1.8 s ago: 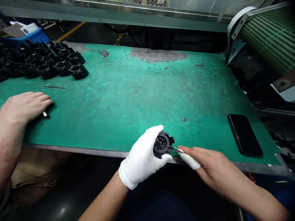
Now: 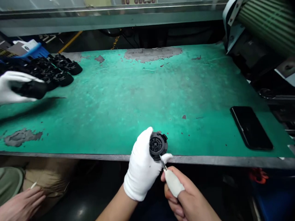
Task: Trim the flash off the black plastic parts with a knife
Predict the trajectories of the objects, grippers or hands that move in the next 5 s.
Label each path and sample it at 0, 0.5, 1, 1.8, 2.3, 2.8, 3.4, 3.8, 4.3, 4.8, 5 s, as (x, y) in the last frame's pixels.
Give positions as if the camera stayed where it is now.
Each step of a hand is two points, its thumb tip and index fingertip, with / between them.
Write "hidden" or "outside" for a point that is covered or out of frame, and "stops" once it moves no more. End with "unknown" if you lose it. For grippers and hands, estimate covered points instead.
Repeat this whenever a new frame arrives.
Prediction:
round black plastic part: (157, 145) (156, 146) (157, 145) (147, 141) (147, 141) (146, 140) (160, 166) (158, 162) (159, 160) (159, 160) (156, 161)
slim metal trimming knife: (165, 167) (155, 179) (208, 167) (166, 144) (166, 139) (168, 137) (179, 177) (173, 168) (168, 165) (169, 161) (173, 167)
left hand: (168, 154)/(150, 131) (169, 154)/(144, 129) (165, 154)/(147, 133) (158, 148)/(137, 126) (156, 147)/(139, 127) (155, 145)/(138, 125) (161, 172)/(155, 156) (163, 168)/(153, 151) (165, 170)/(154, 152) (163, 167)/(155, 152) (157, 163)/(152, 152)
right hand: (165, 180)/(163, 182) (156, 184)/(152, 199) (212, 169)/(193, 181) (175, 148)/(166, 143) (176, 142)/(166, 138) (171, 144)/(164, 137) (170, 177)/(164, 162) (180, 169)/(168, 172) (173, 168)/(163, 171) (173, 161)/(169, 177) (174, 169)/(168, 175)

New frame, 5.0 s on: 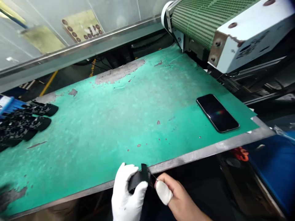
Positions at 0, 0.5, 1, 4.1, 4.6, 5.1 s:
round black plastic part: (140, 179) (149, 210) (139, 187) hidden (146, 190) (146, 189)
slim metal trimming knife: (157, 180) (163, 187) (161, 186) (156, 181) (154, 175) (155, 175)
left hand: (141, 181)/(134, 171) outside/(126, 186) (142, 188)/(135, 175) unknown
right hand: (156, 183)/(154, 190) (149, 196)/(141, 196) (162, 179)/(157, 197) (159, 182)/(162, 194) (156, 177)/(158, 189) (158, 176)/(162, 191)

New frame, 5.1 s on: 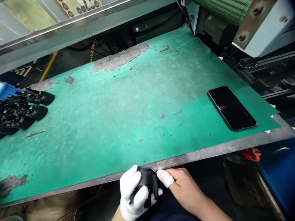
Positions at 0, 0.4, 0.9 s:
slim metal trimming knife: (157, 172) (161, 177) (159, 172)
left hand: (154, 186)/(145, 191) (157, 185)/(137, 179) (158, 184)/(138, 182)

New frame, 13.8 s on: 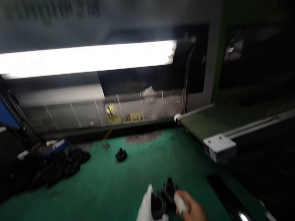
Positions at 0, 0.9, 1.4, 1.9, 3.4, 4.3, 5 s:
slim metal trimming knife: hidden (210, 220) (208, 219) (206, 217) outside (180, 208) outside
round black plastic part: hidden (164, 209) (93, 195) (78, 180) stops
round black plastic part: (170, 191) (173, 197) (173, 197) (173, 197) (173, 197) outside outside
right hand: (177, 178)/(174, 174) outside/(200, 216) unknown

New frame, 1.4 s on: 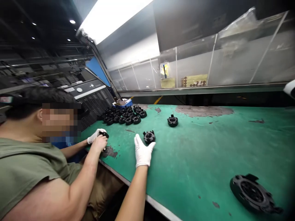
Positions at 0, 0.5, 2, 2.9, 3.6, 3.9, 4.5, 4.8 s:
slim metal trimming knife: outside outside outside (267, 210) outside (260, 207) outside outside
round black plastic part: (149, 137) (140, 123) stops
round black plastic part: (252, 195) (252, 195) (252, 195) (211, 208) (198, 208) (200, 206) (209, 212) (210, 214)
left hand: (155, 143)/(139, 136) (225, 192)/(206, 154) (203, 202)/(210, 177) (215, 220)/(216, 188) outside/(196, 184) outside/(200, 182) outside/(204, 187) outside/(205, 190)

